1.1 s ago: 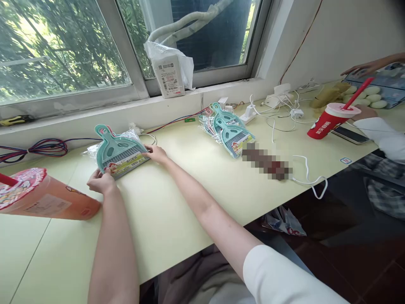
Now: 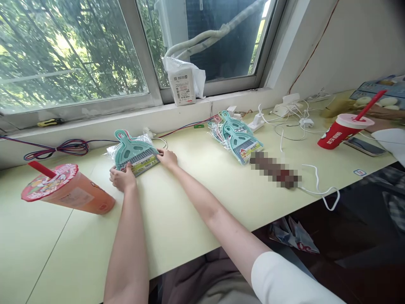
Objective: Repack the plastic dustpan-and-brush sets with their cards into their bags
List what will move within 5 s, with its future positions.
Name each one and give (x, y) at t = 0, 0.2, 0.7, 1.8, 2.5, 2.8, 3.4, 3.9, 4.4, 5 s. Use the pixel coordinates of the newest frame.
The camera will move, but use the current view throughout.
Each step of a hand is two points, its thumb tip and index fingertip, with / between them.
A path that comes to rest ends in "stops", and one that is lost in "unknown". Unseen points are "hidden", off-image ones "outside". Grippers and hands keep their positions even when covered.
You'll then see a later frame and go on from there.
bagged teal dustpan-and-brush set: (135, 154) (134, 155) (140, 181) stops
teal dustpan: (242, 139) (242, 139) (242, 139) (217, 130) (181, 153) (185, 153) (195, 147) (184, 154) (184, 159) (194, 167)
teal hand brush: (240, 137) (240, 137) (240, 137) (213, 127) (178, 152) (181, 153) (192, 146) (181, 153) (184, 158) (197, 162)
colorful printed card: (251, 149) (251, 149) (251, 149) (226, 135) (192, 156) (198, 159) (206, 152) (198, 162) (211, 168) (231, 177)
clear plastic bag: (244, 142) (244, 142) (244, 142) (222, 131) (184, 158) (180, 158) (126, 166) (130, 184) stops
left hand: (130, 164)/(115, 166) (131, 164)/(110, 161) (172, 172)/(175, 170) (184, 167)/(180, 156) (176, 164)/(178, 160) (168, 159)/(175, 158) (134, 161)/(157, 159) (173, 159)/(180, 162) (175, 166)/(173, 160) (187, 167)/(190, 165)
right hand: (157, 155)/(155, 150) (156, 156)/(157, 148) (213, 154)/(212, 145) (212, 157)/(207, 154) (199, 156)/(199, 157) (197, 158)/(202, 156) (206, 153)/(210, 152) (199, 161)/(200, 157) (200, 158)/(198, 155) (197, 159)/(200, 159)

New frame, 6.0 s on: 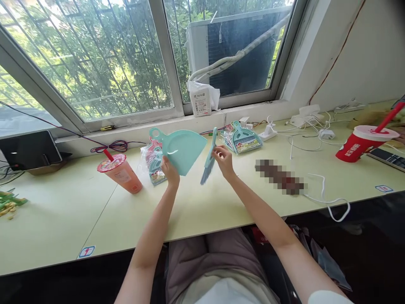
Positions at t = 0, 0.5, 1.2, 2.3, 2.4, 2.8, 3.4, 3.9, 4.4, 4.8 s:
teal dustpan: (182, 149) (200, 163) (208, 168) (195, 160) (197, 161) (196, 160) (195, 160) (196, 160) stops
teal hand brush: (209, 158) (203, 158) (208, 164) (194, 158) (195, 159) (194, 158) (194, 158) (195, 158) stops
colorful printed card: (231, 174) (231, 174) hidden (230, 174) (229, 175) (229, 176) (216, 171) (210, 163) (204, 167) (203, 166)
left hand: (162, 156)/(170, 157) (199, 163)/(197, 156) (200, 164)/(203, 161) (189, 163)/(187, 160) (192, 165)/(189, 161) (194, 169)/(189, 160) (191, 171)/(188, 162) (189, 160)/(192, 161) (195, 165)/(194, 162) (199, 170)/(194, 162)
right hand: (210, 151)/(209, 153) (206, 156)/(206, 158) (208, 157)/(210, 156) (221, 167)/(221, 163) (221, 168)/(220, 164) (218, 170)/(218, 167) (213, 164)/(216, 161) (209, 155)/(215, 156) (210, 156)/(213, 158) (210, 157)/(214, 155)

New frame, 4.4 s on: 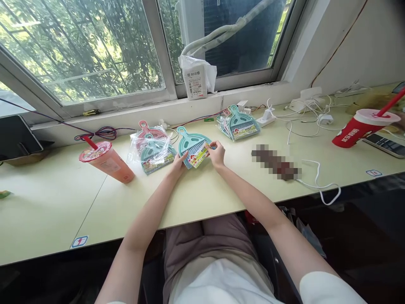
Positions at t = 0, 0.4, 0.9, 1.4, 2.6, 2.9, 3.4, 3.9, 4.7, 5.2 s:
teal dustpan: (194, 147) (193, 146) (193, 144) (198, 141) (192, 148) (191, 146) (189, 141) (195, 136) (199, 133) (194, 140)
teal hand brush: (192, 144) (192, 145) (191, 142) (196, 139) (189, 146) (188, 144) (186, 138) (192, 132) (196, 130) (191, 137)
colorful printed card: (199, 155) (198, 154) (197, 151) (202, 147) (198, 153) (197, 152) (195, 149) (198, 145) (202, 142) (198, 148)
clear plastic bag: (150, 146) (150, 146) (150, 146) (151, 145) (162, 139) (174, 133) (178, 132) (192, 131) (199, 135) (194, 143)
left hand: (190, 153)/(188, 150) (193, 158)/(188, 149) (191, 155)/(186, 147) (171, 152)/(170, 149) (166, 148)/(169, 146) (173, 149)/(174, 147) (158, 141)/(157, 136) (190, 152)/(189, 144) (193, 152)/(195, 146) (193, 155)/(193, 152)
right hand: (205, 143)/(209, 145) (206, 144)/(210, 142) (198, 150)/(199, 149) (204, 146)/(205, 144) (199, 150)/(199, 149) (197, 150)/(199, 148) (197, 148)/(198, 145) (201, 144)/(202, 142) (204, 143)/(207, 140) (202, 145)/(202, 144)

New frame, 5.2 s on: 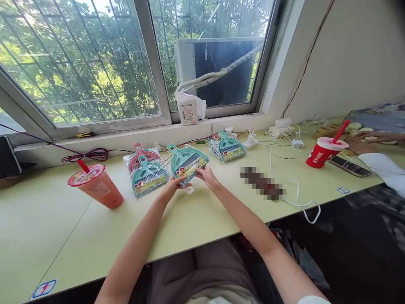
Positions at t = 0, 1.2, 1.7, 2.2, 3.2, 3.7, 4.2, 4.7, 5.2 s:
teal dustpan: (187, 162) (189, 164) (187, 165) (192, 160) (190, 163) (192, 163) (193, 153) stops
teal hand brush: (185, 160) (187, 162) (185, 161) (191, 157) (188, 160) (190, 159) (191, 152) stops
colorful printed card: (192, 170) (190, 172) (188, 172) (193, 167) (189, 172) (190, 170) (192, 159) stops
clear plastic bag: (188, 165) (191, 166) (189, 166) (192, 163) (190, 166) (193, 165) (194, 154) stops
left hand: (187, 177)/(187, 173) (185, 182)/(184, 180) (183, 182)/(181, 174) (187, 177)/(176, 162) (183, 174)/(179, 170) (184, 173)/(180, 170) (190, 158)/(187, 156) (192, 163)/(190, 154) (182, 175)/(187, 175)
right hand: (195, 167)/(196, 165) (205, 157)/(205, 159) (202, 163)/(202, 157) (206, 163)/(204, 160) (196, 168)/(199, 163) (202, 162)/(205, 156) (224, 159)/(223, 149) (224, 157)/(222, 156) (220, 159)/(219, 158)

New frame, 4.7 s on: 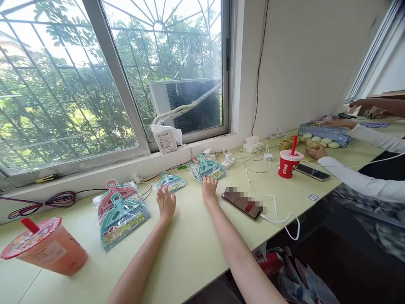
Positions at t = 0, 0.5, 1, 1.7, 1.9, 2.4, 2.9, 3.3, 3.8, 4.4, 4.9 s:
teal dustpan: (210, 169) (209, 175) (157, 194) (162, 190) (165, 191) (165, 196) (170, 203) (174, 193) (180, 185) (167, 193) (150, 193)
teal hand brush: (209, 166) (208, 172) (154, 193) (159, 189) (162, 189) (162, 194) (166, 204) (171, 193) (177, 184) (164, 192) (149, 192)
colorful printed card: (215, 174) (214, 181) (165, 198) (171, 196) (174, 196) (173, 199) (178, 205) (184, 194) (187, 188) (177, 198) (186, 210)
clear plastic bag: (211, 171) (210, 176) (158, 195) (163, 192) (165, 193) (162, 193) (157, 203) (138, 194) (108, 209) (120, 217) (120, 217)
left hand: (172, 195)/(169, 186) (162, 211)/(167, 210) (154, 202)/(159, 202) (155, 202)/(158, 199) (158, 202)/(162, 198) (141, 200)/(149, 197) (149, 203)/(148, 201) (130, 204)/(129, 203) (105, 215)/(83, 220) (164, 204)/(165, 202) (150, 205)/(148, 206)
right hand: (206, 182)/(204, 181) (201, 185)/(200, 184) (163, 213)/(161, 213) (171, 196)/(174, 198) (173, 196)/(177, 194) (172, 199)/(176, 194) (178, 204)/(177, 197) (184, 194)/(185, 189) (186, 188)/(190, 186) (176, 197)/(179, 193) (180, 203)/(183, 199)

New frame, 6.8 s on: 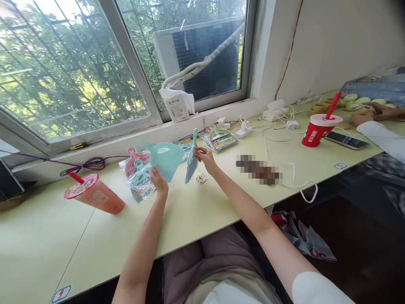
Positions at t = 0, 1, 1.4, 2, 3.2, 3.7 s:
teal dustpan: hidden (185, 165) (186, 167) (185, 167) (176, 159) (177, 159)
teal hand brush: (192, 157) (186, 161) (186, 162) (185, 163) (175, 157) (175, 157)
right hand: (192, 151)/(193, 152) (189, 158)/(189, 153) (188, 161)/(187, 156) (187, 161)/(189, 157) (192, 177)/(189, 175) (191, 177)/(189, 177)

